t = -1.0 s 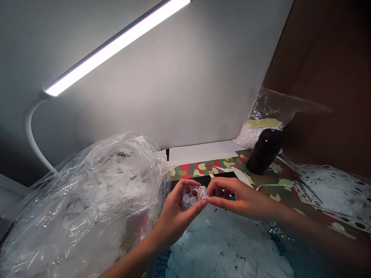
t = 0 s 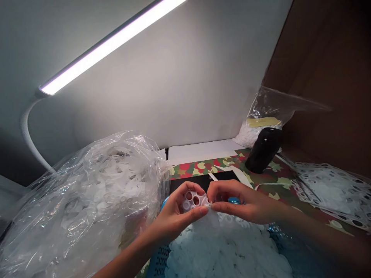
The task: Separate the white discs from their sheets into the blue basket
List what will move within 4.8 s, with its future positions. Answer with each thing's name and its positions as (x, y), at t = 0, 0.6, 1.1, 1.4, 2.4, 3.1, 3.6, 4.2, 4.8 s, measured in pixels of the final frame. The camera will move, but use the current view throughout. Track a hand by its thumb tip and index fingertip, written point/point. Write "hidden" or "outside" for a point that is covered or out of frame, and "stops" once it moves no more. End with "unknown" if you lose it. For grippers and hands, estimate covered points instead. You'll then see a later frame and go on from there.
left hand: (207, 209)/(202, 197) (207, 210)/(203, 198) (206, 212)/(202, 199) (205, 212)/(202, 199) (209, 215)/(206, 204) (210, 217)/(205, 207) (209, 217)/(205, 208) (209, 213)/(206, 206) (207, 208)/(208, 201)
right hand: (213, 207)/(214, 209) (212, 207)/(213, 210) (214, 207)/(216, 210) (214, 206)/(215, 208) (216, 221)/(211, 213) (216, 231)/(216, 219) (216, 231)/(216, 223) (215, 229)/(213, 215) (215, 210)/(218, 209)

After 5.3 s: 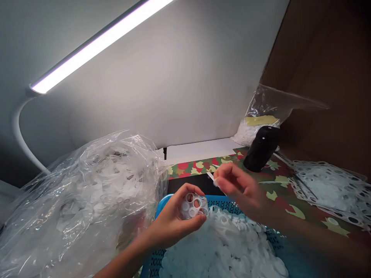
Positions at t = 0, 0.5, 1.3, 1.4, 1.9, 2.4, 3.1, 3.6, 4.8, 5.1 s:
white perforated sheet with punched discs: (195, 206) (199, 201) (200, 197) (200, 197) (200, 196) (199, 193) (201, 196) (202, 198) (196, 194) (197, 194)
left hand: (208, 217)/(203, 198) (203, 207)/(203, 188) (200, 205)/(200, 178) (200, 206)/(200, 177) (198, 203)/(192, 173) (196, 203)/(188, 172) (202, 221)/(193, 178) (199, 209)/(194, 174) (197, 198)/(186, 169) (199, 203)/(190, 170)
right hand: (218, 181)/(221, 186) (215, 198)/(232, 207) (207, 207)/(206, 203) (207, 207)/(207, 204) (210, 209)/(206, 211) (209, 208)/(203, 208) (208, 213)/(200, 212) (211, 219)/(209, 221) (210, 207)/(201, 203) (211, 206)/(202, 208)

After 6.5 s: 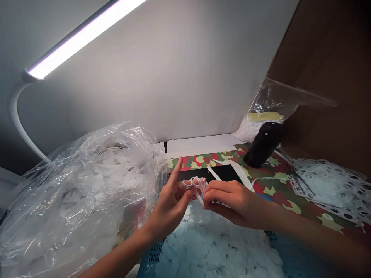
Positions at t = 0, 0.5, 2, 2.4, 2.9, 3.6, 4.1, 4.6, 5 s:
white perforated sheet with punched discs: (197, 188) (198, 187) (195, 189) (191, 191) (197, 195) (188, 188) (192, 188) (196, 191) (197, 193)
left hand: (195, 189)/(180, 159) (202, 197)/(187, 159) (199, 197)/(187, 159) (196, 192)/(182, 157) (196, 191)/(202, 173) (175, 170)/(184, 163) (188, 181)/(193, 171) (184, 176)/(187, 168) (181, 176)/(183, 165)
right hand: (210, 206)/(208, 209) (210, 193)/(211, 194) (212, 172)/(208, 175) (210, 180)/(201, 174) (215, 182)/(209, 180) (219, 237)/(211, 239) (208, 197)/(209, 187) (221, 189)/(227, 195) (219, 186)/(230, 189)

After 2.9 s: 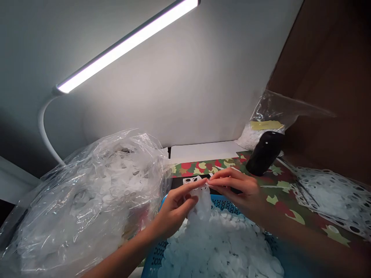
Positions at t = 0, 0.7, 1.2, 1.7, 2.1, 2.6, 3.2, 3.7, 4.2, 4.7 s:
white perforated sheet with punched discs: (199, 199) (190, 193) (195, 193) (198, 195) (199, 197) (209, 190) (210, 192) (205, 194) (200, 193) (193, 191)
left hand: (198, 196)/(204, 179) (179, 175)/(187, 169) (191, 186)/(196, 176) (187, 181)/(191, 173) (185, 181)/(186, 171) (188, 181)/(190, 171) (189, 181)/(191, 171) (185, 179)/(187, 169) stops
right hand: (216, 188)/(210, 186) (219, 239)/(212, 242) (210, 201)/(211, 192) (222, 194)/(226, 200) (220, 192)/(230, 195) (228, 173)/(237, 175) (226, 174)/(235, 173) (223, 176)/(233, 176) (223, 179)/(228, 177) (213, 184)/(220, 182)

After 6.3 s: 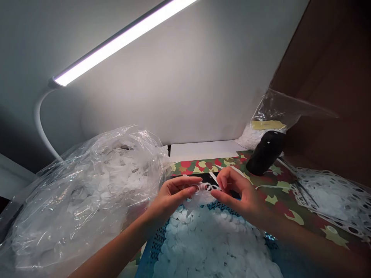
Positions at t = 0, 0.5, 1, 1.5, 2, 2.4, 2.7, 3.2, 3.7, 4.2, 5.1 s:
white perforated sheet with punched discs: (201, 195) (203, 196) (204, 191) (205, 194) (204, 194) (203, 195) (206, 200) (203, 203) stops
left hand: (195, 189)/(198, 181) (195, 191)/(201, 183) (196, 184)/(198, 170) (194, 182)/(198, 172) (194, 184)/(197, 186) (193, 181)/(194, 183) (194, 183)/(198, 185) (192, 182)/(198, 189) (199, 187)/(197, 189) (198, 187)/(198, 191) (200, 190)/(198, 195)
right hand: (212, 191)/(225, 191) (210, 195)/(217, 194) (215, 185)/(225, 184) (215, 184)/(222, 183) (214, 178)/(213, 184) (218, 173)/(212, 177) (216, 175)/(213, 184) (214, 179)/(215, 188) (213, 181)/(212, 188) (213, 182)/(213, 189) (210, 185)/(211, 191)

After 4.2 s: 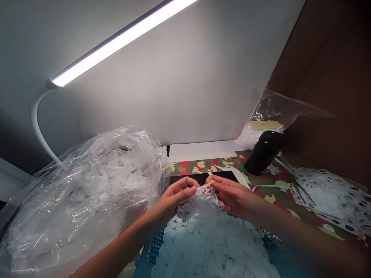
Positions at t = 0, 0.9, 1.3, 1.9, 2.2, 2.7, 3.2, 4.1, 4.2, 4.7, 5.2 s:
white perforated sheet with punched discs: (201, 202) (202, 202) (202, 202) (202, 202) (202, 202) (205, 205) (205, 203) (203, 201) (203, 201) (197, 196) (199, 204)
left hand: (196, 187)/(197, 191) (198, 190)/(196, 195) (199, 191)/(197, 196) (201, 191)/(199, 198) (201, 191)/(201, 197) (201, 194)/(202, 189) (205, 199)/(204, 183) (201, 193)/(201, 178) (201, 191)/(201, 178) (204, 199)/(198, 173) (206, 205)/(205, 183)
right hand: (211, 182)/(211, 189) (209, 185)/(210, 191) (209, 186)/(210, 190) (209, 186)/(211, 190) (209, 188)/(211, 192) (210, 189)/(210, 192) (215, 191)/(216, 190) (213, 194)/(212, 187) (213, 196)/(211, 188) (210, 201)/(202, 198) (214, 208)/(211, 211)

